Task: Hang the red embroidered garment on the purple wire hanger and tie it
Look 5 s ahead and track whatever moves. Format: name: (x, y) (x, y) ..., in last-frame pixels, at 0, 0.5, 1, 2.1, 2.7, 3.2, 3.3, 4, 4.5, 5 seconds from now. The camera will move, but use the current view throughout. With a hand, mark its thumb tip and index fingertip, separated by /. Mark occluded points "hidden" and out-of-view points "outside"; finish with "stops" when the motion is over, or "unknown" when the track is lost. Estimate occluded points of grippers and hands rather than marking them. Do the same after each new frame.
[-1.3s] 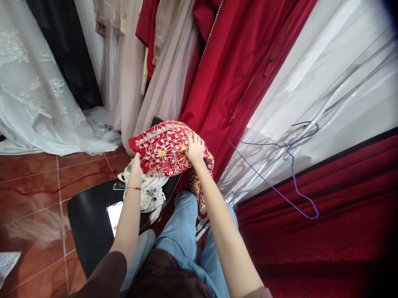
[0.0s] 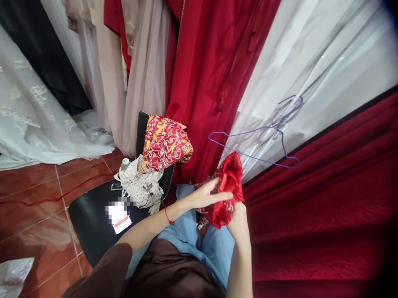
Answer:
red embroidered skirt: (225, 194) (230, 207) (226, 211) (237, 198) (242, 197) (247, 196) (250, 192) (236, 199) stops
left hand: (231, 192)/(233, 184) (204, 182)/(207, 179) (211, 179)/(211, 177) (236, 160)/(232, 157) (235, 161)/(233, 159) (229, 157)/(227, 155) (228, 157)/(227, 154) (227, 157)/(225, 148) (205, 165)/(200, 169) (211, 158)/(210, 163)
right hand: (220, 199)/(219, 193) (269, 219)/(266, 215) (263, 223)/(259, 208) (305, 198)/(296, 194) (326, 193)/(317, 191) (332, 162)/(324, 164) (333, 150)/(323, 152) (284, 162)/(286, 155) (283, 163)/(283, 162) (284, 163)/(283, 163)

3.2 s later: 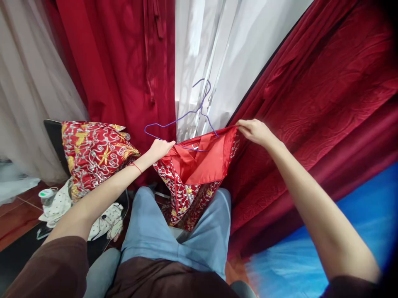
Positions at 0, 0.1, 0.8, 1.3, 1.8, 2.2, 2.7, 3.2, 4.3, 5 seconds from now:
red embroidered skirt: (194, 175) (195, 171) (187, 182) (189, 184) (190, 181) (183, 177) (186, 172) (187, 175) (185, 172) (182, 173)
left hand: (172, 146)/(171, 145) (171, 146)/(170, 144) (170, 147)/(167, 138) (152, 161)/(150, 166) (157, 152)/(159, 158) (139, 123)/(141, 127) (151, 104)/(151, 111) (157, 114)/(154, 122) (163, 127)/(170, 124) (164, 132)/(169, 125)
right hand: (237, 128)/(235, 130) (234, 118)/(231, 122) (211, 137)/(212, 131) (211, 138)/(212, 137) (212, 138)/(213, 138) (213, 138)/(215, 138) (220, 138)/(219, 136) (225, 135)/(224, 134) (176, 129)/(174, 124) (183, 134)/(178, 137)

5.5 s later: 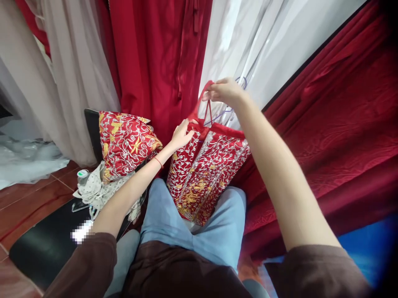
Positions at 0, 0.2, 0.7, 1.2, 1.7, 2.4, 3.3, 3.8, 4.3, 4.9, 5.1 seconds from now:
red embroidered skirt: (204, 170) (202, 171) (202, 168) (205, 163) (206, 166) (206, 160) (212, 159) stops
left hand: (191, 132)/(196, 124) (191, 133)/(196, 126) (190, 127)/(191, 118) (185, 115)/(184, 120) (203, 129)/(195, 121) (201, 130)/(196, 131) (204, 132)/(199, 134) stops
right hand: (202, 91)/(202, 91) (194, 107)/(195, 106) (233, 141)/(237, 138) (233, 123)/(231, 127) (223, 126)/(222, 127) (186, 163)/(184, 167) (195, 160)/(198, 165) (195, 162)/(195, 165) (193, 161)/(197, 164) (193, 161)/(196, 164) (193, 160)/(194, 162)

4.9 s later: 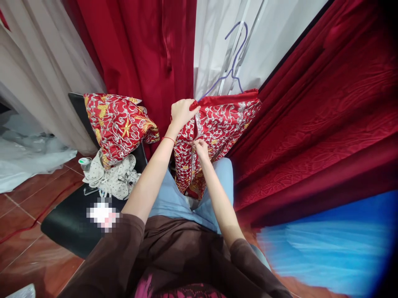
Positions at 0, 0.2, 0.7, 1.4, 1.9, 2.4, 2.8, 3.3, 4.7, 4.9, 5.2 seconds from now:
red embroidered skirt: (211, 137) (211, 137) (211, 137) (211, 137) (212, 137) (211, 137) (212, 137) (210, 137) (203, 142) stops
left hand: (199, 106)/(194, 108) (199, 106)/(194, 109) (199, 106)/(194, 108) (200, 106)/(194, 108) (199, 105)/(192, 108) (199, 106)/(193, 108) (200, 106)/(194, 108) (189, 139)/(186, 137) (197, 86)/(190, 87) (198, 85)/(191, 94) unknown
right hand: (191, 141)/(194, 144) (191, 139)/(192, 141) (193, 138)/(193, 140) (193, 136)/(194, 138) (192, 135)/(195, 137) (194, 133)/(195, 135) (192, 130)/(195, 133) (193, 133)/(193, 136) (239, 105)/(240, 98) (255, 111)/(254, 109) (259, 107)/(256, 113)

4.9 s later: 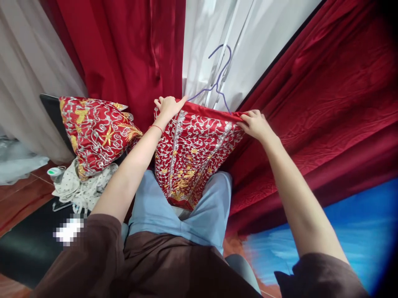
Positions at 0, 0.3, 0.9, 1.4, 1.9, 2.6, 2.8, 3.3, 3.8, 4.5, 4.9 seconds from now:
red embroidered skirt: (193, 151) (192, 151) (195, 154) (198, 155) (199, 149) stops
right hand: (238, 123)/(238, 120) (242, 120)/(240, 125) (235, 113)/(236, 117) (210, 133)/(209, 134) (177, 153)/(178, 153) (176, 164)/(172, 171) (171, 168)/(172, 176) (189, 161)/(185, 159) (177, 167)/(170, 165) (177, 166)/(173, 165) (179, 162)/(179, 161)

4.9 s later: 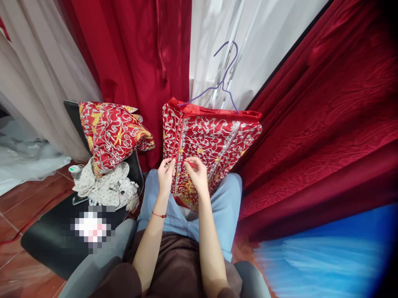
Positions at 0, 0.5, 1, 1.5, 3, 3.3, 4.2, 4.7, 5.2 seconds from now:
red embroidered skirt: (206, 150) (206, 150) (206, 150) (206, 152) (202, 155) (202, 153) (204, 148) (204, 145) (202, 139)
left hand: (176, 159)/(174, 161) (177, 159)/(173, 164) (175, 159)/(173, 164) (176, 142)/(175, 148) (131, 110)/(130, 114) (166, 119)/(163, 120) (182, 106)/(181, 107) (180, 117)/(183, 119) (188, 113)/(187, 116)
right hand: (185, 161)/(185, 160) (177, 150)/(179, 149) (183, 154)/(183, 147) (177, 146)/(176, 141) (254, 137)/(251, 139) (211, 136)/(212, 134) (195, 106)/(194, 110) (195, 108)/(195, 118) (192, 108)/(187, 110)

